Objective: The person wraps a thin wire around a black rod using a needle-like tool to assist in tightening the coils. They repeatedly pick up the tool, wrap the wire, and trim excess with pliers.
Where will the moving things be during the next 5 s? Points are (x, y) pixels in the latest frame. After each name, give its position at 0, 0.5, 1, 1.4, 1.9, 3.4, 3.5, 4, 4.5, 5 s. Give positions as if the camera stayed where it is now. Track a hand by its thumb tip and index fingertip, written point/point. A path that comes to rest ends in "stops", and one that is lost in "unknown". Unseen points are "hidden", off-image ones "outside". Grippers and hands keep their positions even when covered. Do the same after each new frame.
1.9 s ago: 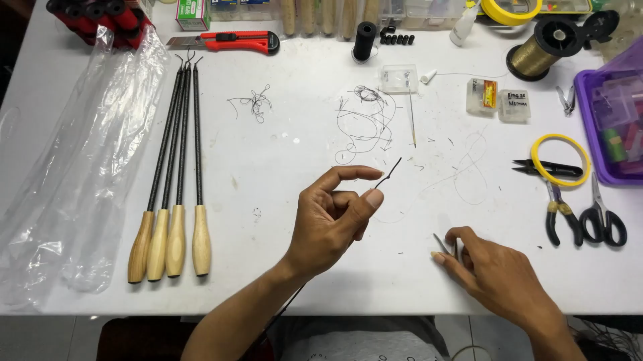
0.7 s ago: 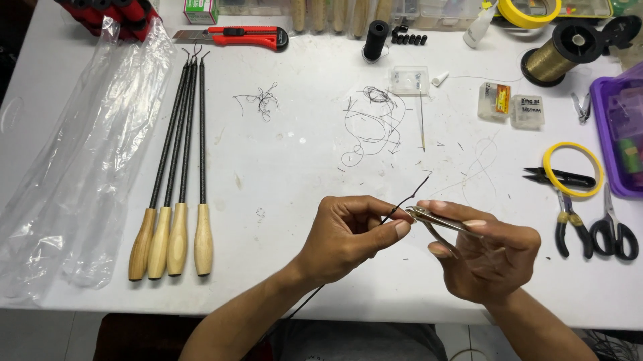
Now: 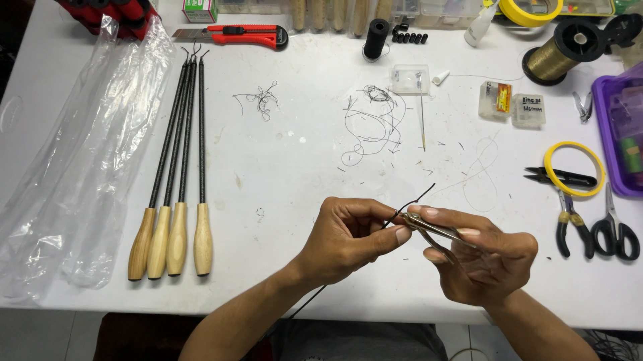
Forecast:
thin black rod with cord tip: (387, 223) (387, 223) (387, 222) (382, 222) (392, 231) (390, 254) (386, 260) (407, 266) (393, 277) (416, 260)
metal nail clipper: (432, 230) (432, 230) (431, 230) (450, 243) (462, 270) (462, 270) (462, 270) (462, 270) hidden hidden
left hand: (406, 232)/(410, 229) (407, 233)/(409, 230) (407, 231)/(411, 228) (408, 231)/(411, 232) (416, 241)/(416, 245) (376, 195)/(392, 199) (380, 201)/(397, 202) (336, 344)/(337, 305) (367, 314)/(372, 285) (379, 289)/(398, 266)
right hand: (434, 256)/(474, 236) (434, 254)/(469, 241) (434, 251)/(469, 237) (438, 247)/(449, 243) (431, 216)/(414, 199) (413, 240)/(404, 239) (425, 235)/(417, 233) (528, 199)/(516, 193) (448, 256)/(437, 253) (451, 268)/(442, 262)

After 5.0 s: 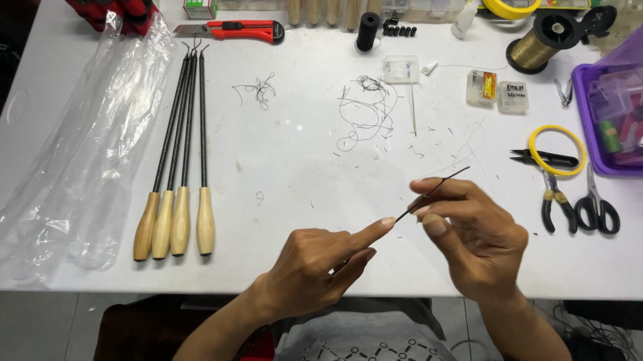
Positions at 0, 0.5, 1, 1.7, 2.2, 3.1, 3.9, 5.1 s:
thin black rod with cord tip: (399, 218) (385, 210) (387, 190) (385, 186) stops
thin wire strand: hidden hidden hidden (417, 173) (414, 174) (407, 181) stops
left hand: (367, 249)/(383, 224) (386, 220)/(388, 191) (393, 195)/(392, 185) (389, 189)/(393, 173) (392, 191)/(392, 174) (385, 188)/(390, 170) stops
right hand: (429, 220)/(422, 216) (418, 194)/(415, 191) (425, 173)/(421, 171) (439, 187)/(437, 185) (437, 189)/(436, 187) (420, 192)/(420, 197) (418, 192)/(419, 196) (428, 190)/(425, 193)

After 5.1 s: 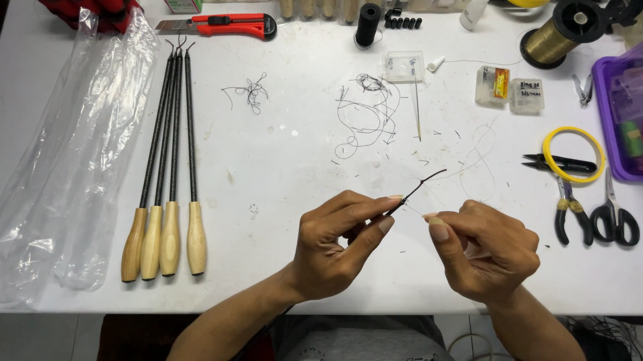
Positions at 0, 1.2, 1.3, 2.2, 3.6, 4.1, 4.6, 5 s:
thin black rod with cord tip: (387, 214) (384, 220) (383, 221) (384, 214) (384, 212) (370, 200) (366, 198) (366, 195)
thin needle-like stick: (418, 110) (418, 110) (418, 110) (418, 110) (418, 110) (418, 110) (411, 84) (441, 72)
thin wire strand: (415, 211) (398, 217) (397, 218) (404, 203) (404, 200) (411, 193) (417, 187) (422, 182)
left hand: (386, 222)/(395, 202) (393, 232)/(396, 206) (392, 229)/(396, 203) (389, 223)/(394, 201) (388, 219)/(394, 200) (372, 215)/(378, 188) (369, 213)/(374, 185) (367, 212)/(373, 185)
right hand: (437, 218)/(434, 220) (392, 231)/(392, 235) (392, 231)/(391, 235) (421, 226)/(410, 214) (419, 222)/(410, 208) (436, 113)/(443, 106) (412, 98)/(418, 85) (444, 67)/(437, 59)

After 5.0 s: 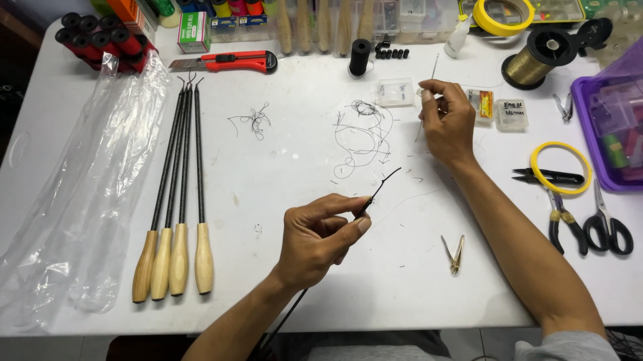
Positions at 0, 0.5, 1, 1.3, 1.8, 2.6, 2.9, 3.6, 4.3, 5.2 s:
thin needle-like stick: (427, 96) (445, 89) (439, 92) (437, 93) (438, 93) (470, 99) (474, 254) (446, 250) (448, 251) (400, 112)
right hand: (430, 92)/(423, 85) (433, 81)/(421, 77) (429, 85)/(417, 89) (427, 86)/(415, 90) (426, 88)/(413, 91) (460, 89)/(445, 89) (470, 243)/(452, 233) (443, 243)/(426, 233) (461, 254)/(442, 232) (376, 153)/(402, 118)

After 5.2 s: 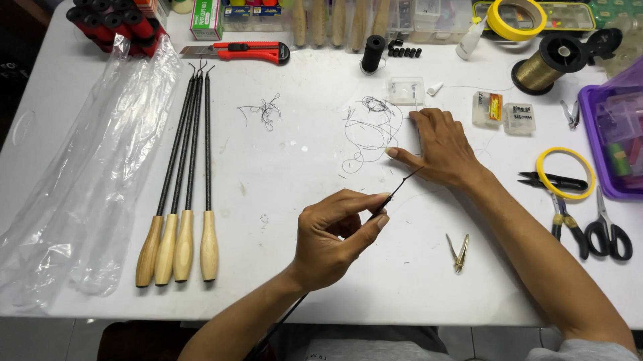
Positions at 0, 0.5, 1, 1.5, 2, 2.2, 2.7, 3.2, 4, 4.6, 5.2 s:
thin black rod with cord tip: (378, 210) (379, 209) (371, 223) (374, 220) (381, 215) stops
metal nail clipper: (458, 256) (458, 256) (458, 251) (465, 245) (456, 205) (414, 197) (403, 195) (401, 196) (403, 196) (412, 198) (445, 172)
thin needle-like stick: (417, 108) (418, 131) stops
right hand: (387, 150)/(414, 116) (406, 152)/(424, 120) (442, 256)/(461, 246) (459, 255)/(461, 257) (471, 225)/(478, 148) (443, 217)/(419, 169) (431, 216)/(404, 174) (427, 218)/(400, 178) (429, 219)/(399, 178) (435, 213)/(402, 186) (449, 199)/(456, 153)

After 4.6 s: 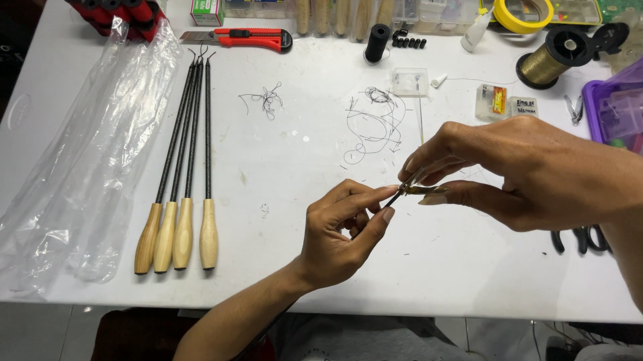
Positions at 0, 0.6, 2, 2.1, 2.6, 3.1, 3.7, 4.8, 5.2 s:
metal nail clipper: (420, 183) (455, 157) (435, 249) stops
left hand: (388, 213)/(393, 189) (386, 210)/(389, 183) (392, 212)/(400, 188) (390, 212)/(400, 188) (387, 211)/(402, 191) (392, 216)/(396, 206) (391, 215)/(389, 212) (389, 213)/(402, 218) (388, 212)/(403, 218)
right hand: (442, 199)/(410, 172) (457, 185)/(467, 138) (432, 213)/(417, 208) (431, 214)/(420, 212) (439, 212)/(431, 214) (442, 214)/(436, 212) (441, 218)/(439, 220) (436, 223)/(433, 224) (444, 220)/(444, 219)

